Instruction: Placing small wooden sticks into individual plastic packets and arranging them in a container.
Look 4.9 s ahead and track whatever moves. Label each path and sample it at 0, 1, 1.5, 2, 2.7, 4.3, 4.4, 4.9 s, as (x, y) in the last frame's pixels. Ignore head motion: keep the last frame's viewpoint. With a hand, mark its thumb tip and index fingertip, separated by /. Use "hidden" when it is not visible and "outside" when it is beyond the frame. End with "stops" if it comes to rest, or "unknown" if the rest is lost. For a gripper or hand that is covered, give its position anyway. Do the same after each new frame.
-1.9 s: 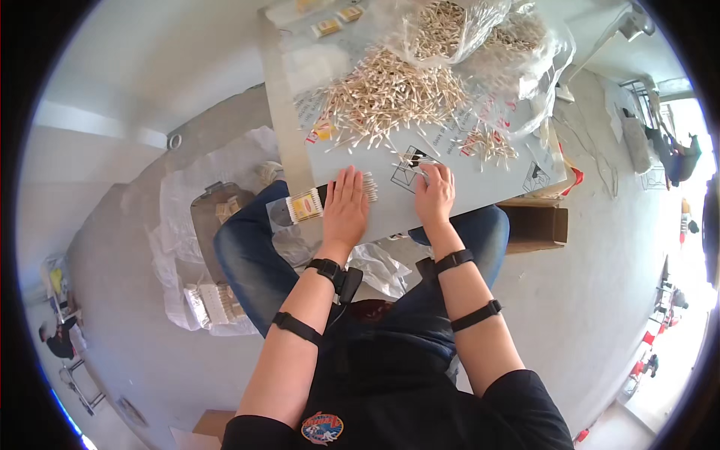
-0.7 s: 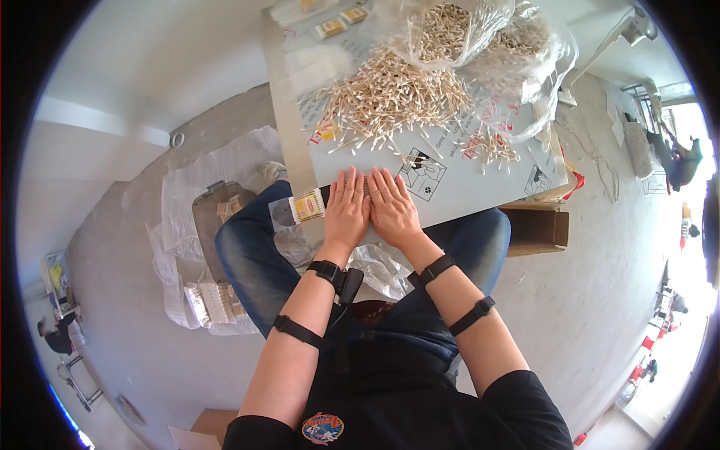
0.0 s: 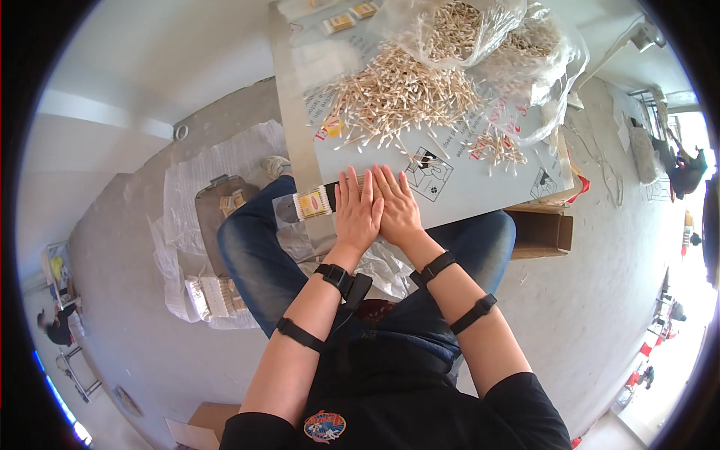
bunch of wooden cotton swabs: (364, 184) (361, 187) (356, 190) (354, 188) (351, 191) (339, 194) (334, 196) (328, 198)
left hand: (380, 199)/(366, 171) (374, 203)/(359, 175) (346, 211)/(334, 188) (364, 222)/(353, 193) (335, 189)/(322, 165) (305, 194)/(295, 171) (306, 195)/(296, 171) unknown

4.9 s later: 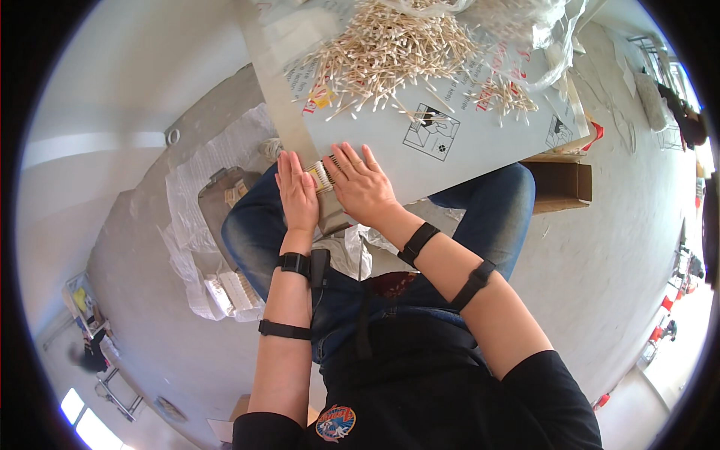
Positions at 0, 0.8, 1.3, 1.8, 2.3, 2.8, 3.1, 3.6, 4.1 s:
bunch of wooden cotton swabs: (328, 172) (319, 177) (319, 179) (329, 171) (328, 174) (315, 177) (313, 180) (311, 182) hidden
right hand: (336, 186)/(328, 158) (329, 192)/(319, 162) (329, 196)/(320, 164) (334, 183)/(330, 148) (339, 166)/(337, 137) (325, 174)/(324, 147) (331, 165)/(330, 141) (319, 174)/(318, 147) (423, 125)/(424, 102)

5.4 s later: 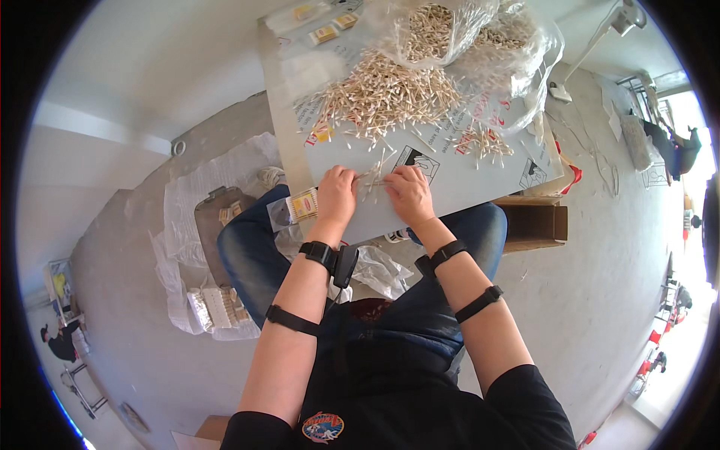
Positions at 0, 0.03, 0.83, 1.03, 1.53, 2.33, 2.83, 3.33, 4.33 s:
left hand: (357, 183)/(354, 177) (356, 182)/(353, 177) (359, 188)/(359, 183) (358, 189)/(357, 184) (358, 200)/(355, 195) (356, 199)/(354, 191) (380, 214)/(375, 182) (370, 205)/(363, 178) (369, 218)/(370, 192)
right hand: (389, 190)/(385, 179) (388, 190)/(384, 180) (390, 188)/(388, 184) (389, 184)/(385, 179) (397, 177)/(395, 171) (379, 168)/(380, 165) (394, 167)/(393, 160) (397, 189)/(396, 184) (379, 165)/(378, 164)

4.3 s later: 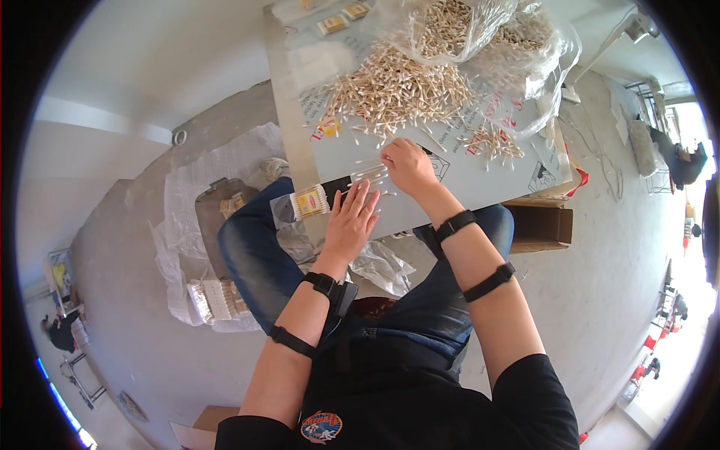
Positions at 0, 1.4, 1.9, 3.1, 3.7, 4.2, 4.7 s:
left hand: (374, 216)/(377, 189) (380, 202)/(379, 169) (369, 198)/(361, 173) (348, 176)/(344, 156) (380, 198)/(372, 171) (375, 193)/(363, 164) (353, 179)/(341, 155)
right hand: (387, 161)/(386, 160) (399, 150)/(405, 145) (401, 162)/(401, 161) (385, 159)/(377, 151) (403, 162)/(390, 158) (397, 160)/(388, 154) (378, 169)/(371, 161)

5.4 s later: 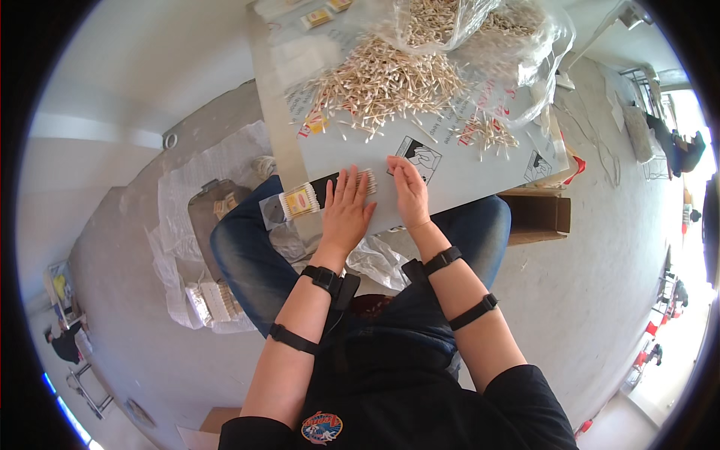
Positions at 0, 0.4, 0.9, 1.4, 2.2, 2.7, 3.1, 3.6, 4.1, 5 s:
right hand: (395, 169)/(390, 161) (391, 172)/(389, 161) (382, 155)/(384, 138) (396, 154)/(398, 153) (378, 175)/(369, 163) (370, 195)/(364, 168) (369, 195)/(364, 168) (387, 187)/(382, 165) (392, 196)/(379, 187) (388, 195)/(377, 181)

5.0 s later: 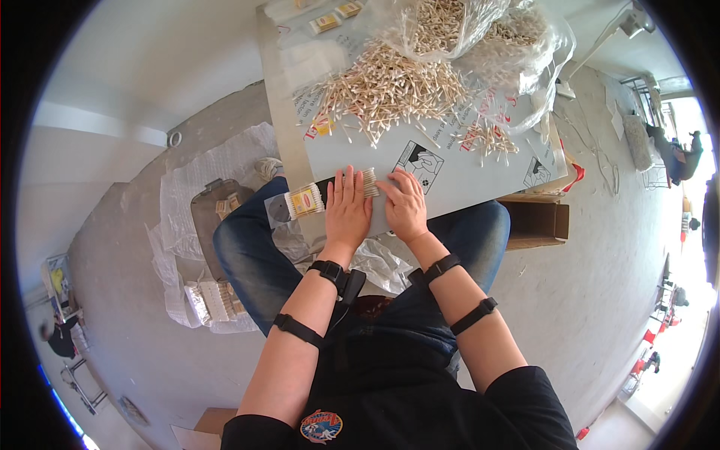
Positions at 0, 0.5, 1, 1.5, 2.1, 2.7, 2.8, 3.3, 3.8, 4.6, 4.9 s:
single wooden cotton swab: hidden hidden hidden hidden (362, 173) (473, 153) (490, 143) hidden hidden hidden hidden
single wooden cotton swab: hidden hidden hidden hidden hidden (428, 138) (428, 138) (426, 133) (424, 128) (386, 171) (366, 173)
right hand: (390, 198)/(379, 184) (386, 196)/(379, 180) (381, 194)/(377, 177) (381, 184)/(377, 175) (374, 179)/(373, 178) (479, 160)/(475, 157) (489, 155)/(486, 152) (437, 151)/(437, 149) (427, 128)/(430, 126) (401, 174)/(394, 171) (380, 178)/(374, 174)

